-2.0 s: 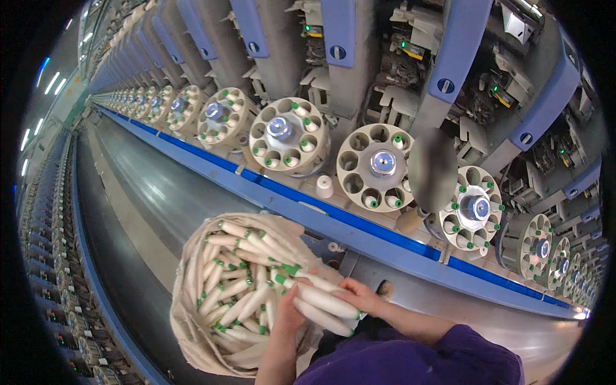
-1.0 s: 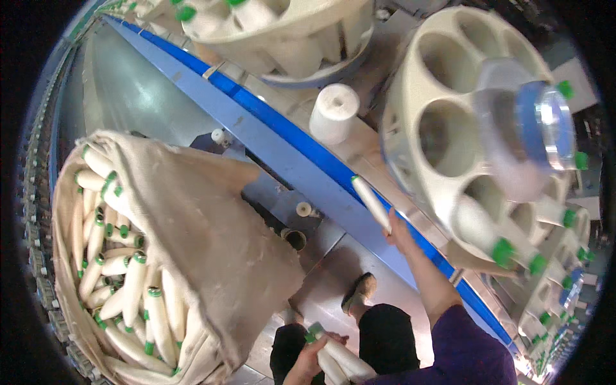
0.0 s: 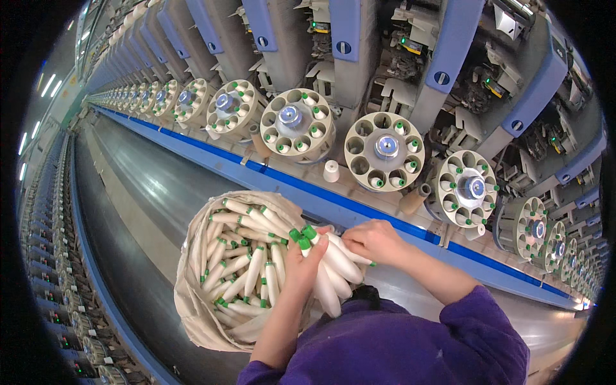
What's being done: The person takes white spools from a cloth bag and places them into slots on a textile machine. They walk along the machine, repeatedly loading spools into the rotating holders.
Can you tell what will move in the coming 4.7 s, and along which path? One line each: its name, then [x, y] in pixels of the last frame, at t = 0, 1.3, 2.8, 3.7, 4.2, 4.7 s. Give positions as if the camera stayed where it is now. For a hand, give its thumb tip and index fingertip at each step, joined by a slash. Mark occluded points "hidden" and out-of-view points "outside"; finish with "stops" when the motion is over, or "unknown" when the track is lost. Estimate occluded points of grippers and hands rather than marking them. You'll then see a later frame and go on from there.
bunch of white spools: [329, 265] [309, 165] [385, 183] [326, 216] [307, 210] hidden
left hand: [324, 242]/[323, 230] [270, 139]/[282, 138] [389, 154]/[387, 164] [321, 181]/[320, 182] [307, 182]/[314, 183] [222, 177]/[226, 177]
right hand: [349, 246]/[347, 239] [349, 165]/[343, 165] [385, 136]/[375, 140] [363, 140]/[363, 139] [371, 152]/[378, 143] [263, 207]/[264, 213]

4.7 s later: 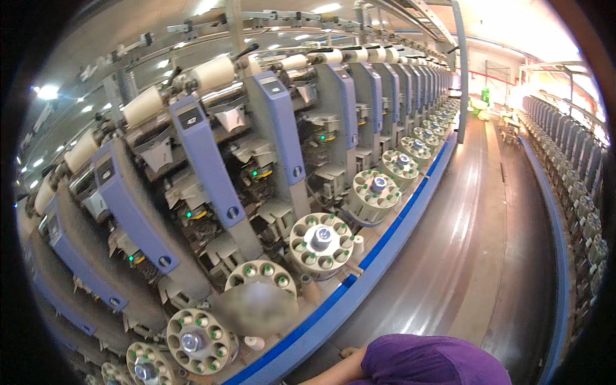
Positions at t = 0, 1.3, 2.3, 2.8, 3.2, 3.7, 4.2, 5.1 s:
bunch of white spools: hidden hidden outside outside [175, 367] [170, 375] hidden hidden
white spool with green tips: hidden outside outside [156, 374] [162, 339] [162, 339] [170, 338] [172, 351]
right hand: outside outside [169, 382]/[174, 379] [212, 299]/[218, 310] [182, 348]/[184, 349] [201, 317]/[198, 327] [195, 329]/[195, 325] [189, 348]/[201, 359]

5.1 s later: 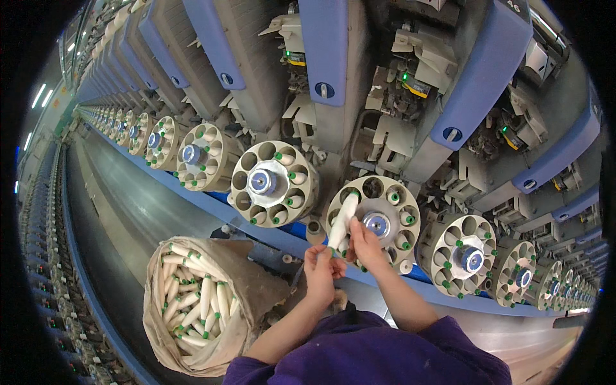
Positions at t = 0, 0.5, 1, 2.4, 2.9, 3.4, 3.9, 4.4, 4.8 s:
cloth bag of spools: [207, 306] [207, 306] [193, 307] [206, 300] [205, 300] [208, 300] [201, 298] stops
yellow paper tag: hidden hidden hidden [238, 264] [242, 275] [243, 280] hidden hidden hidden
left hand: [327, 249]/[324, 249] [329, 212]/[319, 200] [222, 338]/[213, 336] [232, 354]/[229, 357] [188, 346]/[163, 334] [177, 340]/[167, 335] [150, 338]/[147, 334] [136, 358]/[132, 354] [192, 321]/[179, 307]
right hand: [354, 223]/[347, 237] [384, 225]/[382, 233] [258, 297]/[259, 290] [241, 271]/[234, 268] [242, 275]/[226, 271] [245, 278]/[232, 274] [305, 302]/[304, 304] [275, 294]/[274, 294] [279, 290]/[277, 289]

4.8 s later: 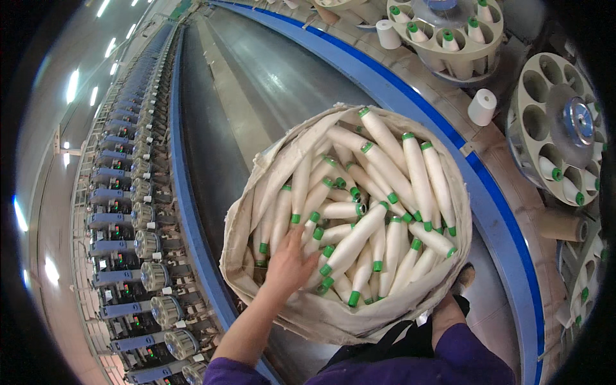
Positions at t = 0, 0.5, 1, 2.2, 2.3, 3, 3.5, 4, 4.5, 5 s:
bunch of white spools: hidden [328, 251] [264, 239] [596, 257] [595, 253] hidden [536, 200] [547, 63] [466, 47] [516, 56]
white spool with green tips: [432, 239] [426, 237] [458, 230] hidden hidden hidden hidden hidden hidden hidden
left hand: [314, 256]/[300, 226] [331, 278]/[328, 247] [272, 233]/[266, 218] unknown
right hand: [429, 238]/[424, 235] [438, 236]/[443, 225] [476, 255]/[465, 239] unknown

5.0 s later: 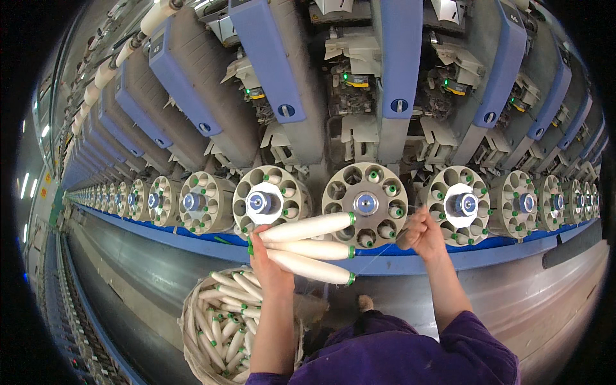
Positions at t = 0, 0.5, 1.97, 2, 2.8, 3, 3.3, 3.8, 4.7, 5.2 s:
bunch of white spools: [304, 248] [310, 235] [313, 243] [315, 243] hidden hidden hidden hidden hidden hidden
bunch of white spools: hidden hidden hidden hidden hidden hidden hidden [253, 304] [208, 305] [182, 267]
left hand: [250, 236]/[265, 228] [258, 214]/[273, 208] [262, 227]/[270, 222] [265, 227]/[273, 222] [362, 306]/[361, 303] [329, 293]/[323, 287] [272, 319]/[267, 308] [258, 306]/[257, 304] [197, 296]/[202, 288] [157, 269]/[162, 259]
right hand: [427, 206]/[425, 214] [369, 224]/[367, 235] [388, 185]/[386, 190] [388, 187]/[385, 190] [372, 192]/[371, 186] [382, 184]/[382, 181] [356, 189]/[353, 181] [271, 302]/[275, 293] [185, 283]/[184, 275] [289, 197]/[291, 200]

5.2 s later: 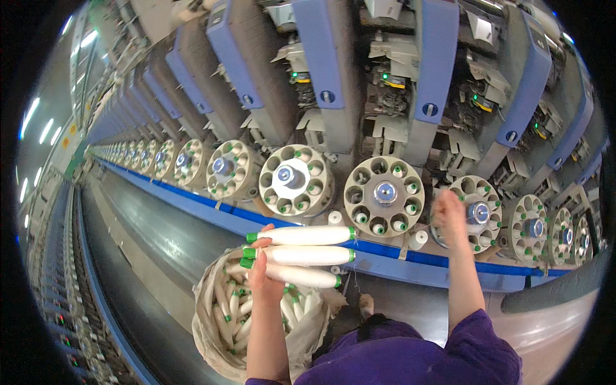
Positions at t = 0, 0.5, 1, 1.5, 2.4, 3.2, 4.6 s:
bunch of white spools: [301, 255] [308, 221] [313, 207] [346, 193] [332, 207] [309, 213] [273, 196]
left hand: [259, 256]/[268, 241] [267, 219]/[279, 210] [287, 200]/[294, 194] [351, 190]/[344, 173] [333, 190]/[338, 196] [324, 227]/[312, 210] [277, 199]/[274, 193]
right hand: [438, 193]/[433, 196] [421, 174]/[412, 177] [386, 196]/[381, 204] [406, 192]/[406, 203] [367, 171]/[370, 166] [319, 182]/[314, 187] [332, 156]/[332, 164]

